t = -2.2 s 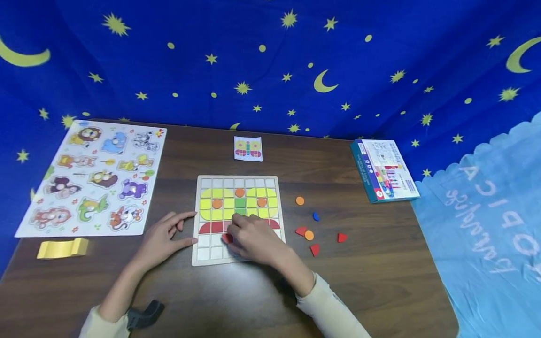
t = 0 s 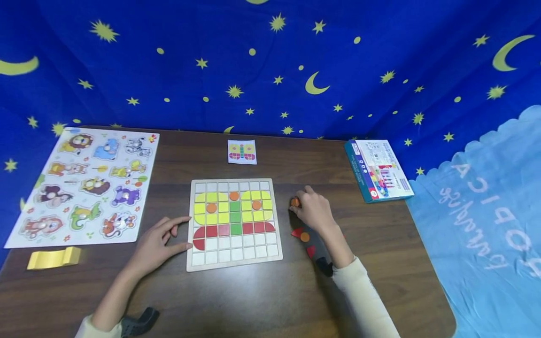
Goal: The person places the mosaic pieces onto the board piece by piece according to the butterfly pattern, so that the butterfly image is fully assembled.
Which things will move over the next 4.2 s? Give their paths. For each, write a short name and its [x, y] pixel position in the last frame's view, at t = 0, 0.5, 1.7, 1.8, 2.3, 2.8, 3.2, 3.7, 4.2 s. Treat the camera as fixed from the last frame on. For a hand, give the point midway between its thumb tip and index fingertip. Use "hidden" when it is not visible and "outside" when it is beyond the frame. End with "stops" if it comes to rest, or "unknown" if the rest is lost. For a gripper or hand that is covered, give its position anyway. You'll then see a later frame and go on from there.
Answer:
orange round mosaic piece: [294, 202] [295, 203] [223, 242] [217, 243] [210, 244] stops
right hand: [290, 204] [293, 206] [220, 241] [215, 244] [206, 242] [215, 245] [269, 242] [306, 250] [311, 254]

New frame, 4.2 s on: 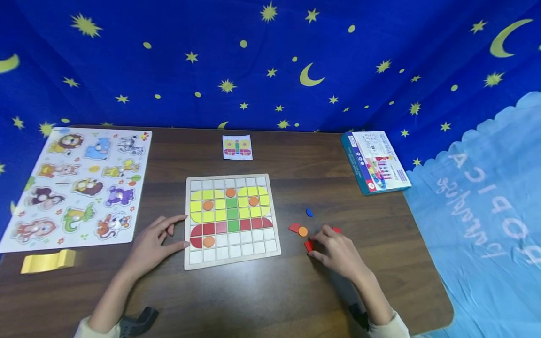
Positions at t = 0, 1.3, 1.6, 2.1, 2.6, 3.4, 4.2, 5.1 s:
red quarter-circle mosaic piece: [309, 246] [298, 241] [281, 240] [245, 239] [222, 240] stops
right hand: [308, 248] [294, 244] [276, 243] [239, 241] [217, 242] [213, 240] [247, 231] [306, 212]

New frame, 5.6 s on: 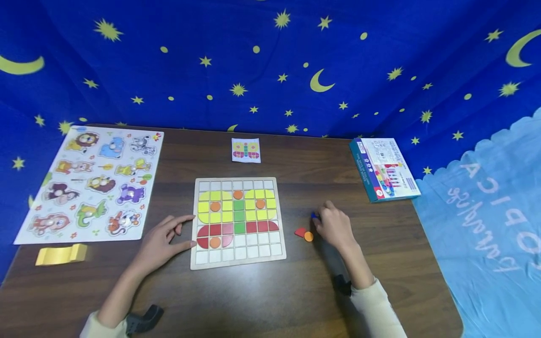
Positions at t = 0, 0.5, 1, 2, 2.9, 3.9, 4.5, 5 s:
blue semicircle mosaic piece: [314, 216] [300, 220] [258, 235] [239, 235] stops
right hand: [314, 219] [299, 221] [256, 236] [238, 235] [239, 236] [301, 236] [302, 232] [296, 231]

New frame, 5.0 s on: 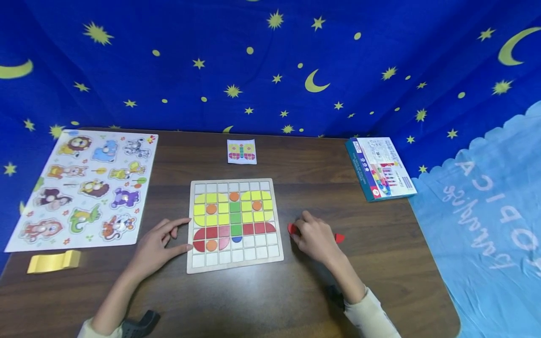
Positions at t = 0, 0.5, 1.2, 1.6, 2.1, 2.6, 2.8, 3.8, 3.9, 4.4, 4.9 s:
red quarter-circle mosaic piece: [292, 228] [280, 229] [249, 241] stops
orange round mosaic piece: [305, 237] [305, 237] [305, 237] [305, 237] [305, 237] [304, 237] [306, 237] [268, 237] [265, 237] stops
right hand: [293, 232] [280, 232] [250, 243] [252, 240] [255, 240] [297, 237] [304, 238] [267, 239] [264, 238] [258, 239] [276, 241]

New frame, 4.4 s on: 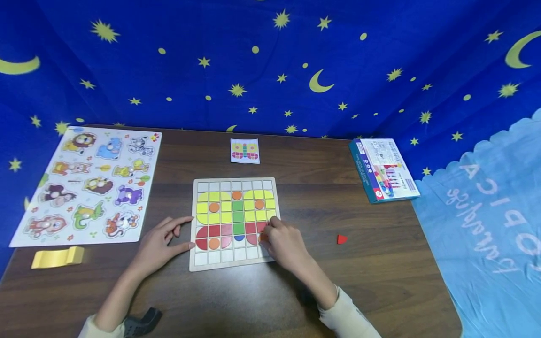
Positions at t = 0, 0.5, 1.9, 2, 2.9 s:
red quarter-circle mosaic piece: [341, 239] [341, 239] [343, 237] [343, 237] [279, 239]
right hand: [261, 239] [278, 241] [340, 239] [340, 239] [275, 242]

